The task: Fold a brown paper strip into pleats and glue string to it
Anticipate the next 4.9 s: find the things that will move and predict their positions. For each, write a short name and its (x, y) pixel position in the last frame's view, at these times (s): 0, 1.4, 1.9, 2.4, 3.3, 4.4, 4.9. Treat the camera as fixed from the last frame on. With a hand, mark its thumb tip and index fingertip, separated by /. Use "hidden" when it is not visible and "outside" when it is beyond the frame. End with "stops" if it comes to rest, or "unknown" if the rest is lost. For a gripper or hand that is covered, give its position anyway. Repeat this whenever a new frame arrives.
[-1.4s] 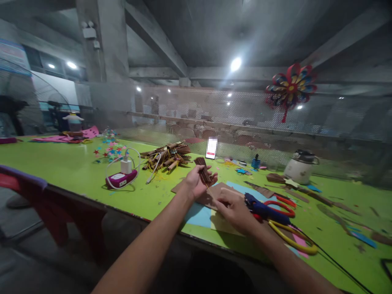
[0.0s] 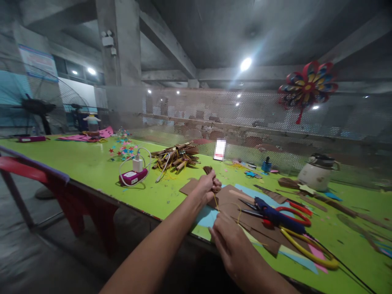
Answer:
pleated brown paper strip: (211, 177) (213, 184) (213, 187) (214, 187) (227, 183) (238, 197) (236, 196)
yellow string: (217, 205) (219, 213) (218, 219) (218, 218) hidden hidden (242, 215)
left hand: (214, 171)/(214, 176) (210, 169)/(212, 171) (211, 171)/(211, 173) (213, 170)/(213, 172) (222, 162)/(220, 164) (232, 174)/(227, 177) (226, 175)/(223, 178)
right hand: (213, 230)/(214, 242) (226, 224)/(222, 240) (223, 241)/(219, 259) (226, 238)/(221, 258) (296, 211)/(292, 220) (247, 219)/(247, 202) (260, 211)/(256, 215)

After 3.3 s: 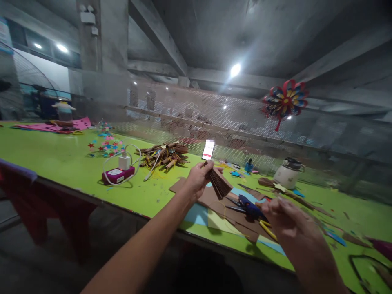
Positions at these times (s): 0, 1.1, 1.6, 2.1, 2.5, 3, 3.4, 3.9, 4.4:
pleated brown paper strip: (218, 182) (228, 195) (226, 194) (237, 208) (248, 211) (228, 211) (206, 177) (213, 185) (216, 221)
yellow string: hidden hidden (231, 211) hidden hidden hidden (210, 215) (207, 230) (203, 250)
left hand: (215, 162)/(212, 164) (223, 174)/(219, 177) (218, 174)/(214, 177) unknown
right hand: (276, 205)/(272, 213) (236, 214)/(235, 199) (246, 207)/(243, 211) (246, 211)/(241, 210) (293, 187)/(280, 176) (349, 170)/(341, 169) (313, 172)/(307, 165) (264, 184)/(264, 191) (247, 214)/(236, 211)

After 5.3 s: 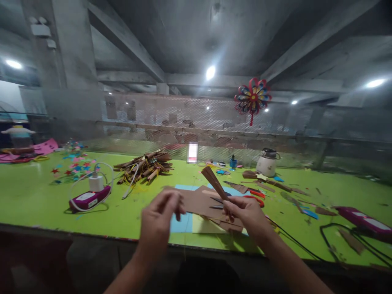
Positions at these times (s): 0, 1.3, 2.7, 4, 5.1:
pleated brown paper strip: (216, 185) (206, 203) (208, 206) (203, 227) (213, 209)
yellow string: (185, 237) (212, 243) (217, 263) (211, 222) hidden
left hand: (184, 194)/(186, 198) (214, 196)/(214, 195) (218, 204)/(218, 205) (206, 237)/(213, 236) (192, 197)/(189, 192)
right hand: (224, 201)/(220, 206) (216, 221)/(217, 220) (214, 214)/(209, 213) (221, 230)/(222, 236) (224, 221)/(222, 229)

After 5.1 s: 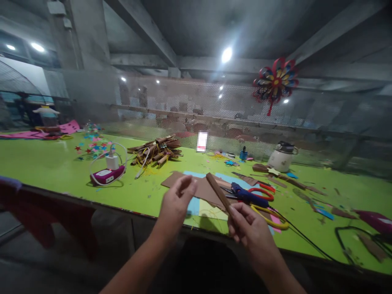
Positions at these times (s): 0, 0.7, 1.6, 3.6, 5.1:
pleated brown paper strip: (220, 196) (204, 193) (211, 180) (203, 170) (210, 182)
yellow string: hidden hidden (224, 152) (216, 155) (211, 183)
left hand: (200, 182)/(197, 177) (206, 190)/(206, 188) (215, 174)/(217, 173) (206, 163)/(208, 169) (216, 180)/(217, 180)
right hand: (231, 209)/(228, 216) (213, 207)/(209, 209) (217, 186)/(216, 191) (222, 151)/(224, 152) (208, 195)/(207, 199)

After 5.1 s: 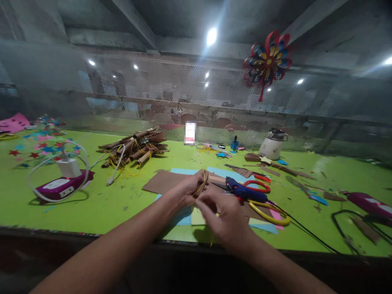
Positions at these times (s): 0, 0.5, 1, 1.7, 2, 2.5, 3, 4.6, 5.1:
pleated brown paper strip: (202, 183) (200, 182) (209, 180) (209, 177) (202, 177) (186, 172) (187, 171) (191, 166) (187, 167)
yellow string: hidden (221, 207) (223, 205) (226, 205) (225, 203) hidden hidden hidden (179, 240)
yellow string: (203, 186) (192, 214) (180, 233) (183, 228) (184, 229) (187, 243) (190, 238) (190, 226) (188, 248)
left hand: (209, 179)/(210, 179) (206, 179)/(206, 179) (212, 179)/(217, 183) (214, 173)/(217, 181) (205, 170)/(210, 171) (186, 165)/(189, 163) (187, 163)/(191, 163) (194, 160)/(197, 160) (188, 163)/(192, 161)
right hand: (200, 205)/(199, 210) (176, 258)/(182, 262) (215, 163)/(218, 170) (213, 163)/(215, 166) (223, 158)/(220, 159) (184, 199)/(188, 214) (190, 207)/(191, 217) (199, 186)/(195, 187) outside

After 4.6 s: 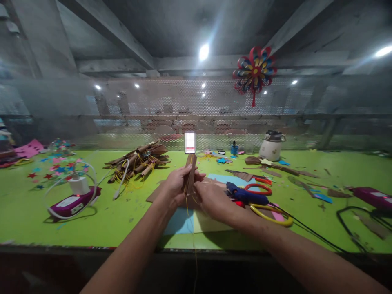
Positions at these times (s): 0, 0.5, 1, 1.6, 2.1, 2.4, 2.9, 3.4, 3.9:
pleated brown paper strip: (190, 174) (187, 175) (196, 183) (197, 182) stops
yellow string: hidden (181, 246) (184, 237) (187, 233) stops
yellow string: (192, 233) (189, 251) (191, 238) (192, 232) stops
blue hot glue gun: (244, 195) (244, 195) (239, 195) (233, 162) (230, 166) (231, 167) (231, 166) (231, 166) (228, 168)
left hand: (192, 168)/(195, 168) (188, 172)/(191, 169) (198, 179)/(201, 179) (200, 181)/(202, 179) (204, 183)/(206, 180) stops
right hand: (199, 193)/(195, 194) outside (252, 201)/(242, 196) (232, 166)/(231, 175) (230, 167)/(230, 179) (231, 167)/(230, 178) (232, 167)/(230, 179) (232, 167)/(231, 179) (229, 169)/(232, 182)

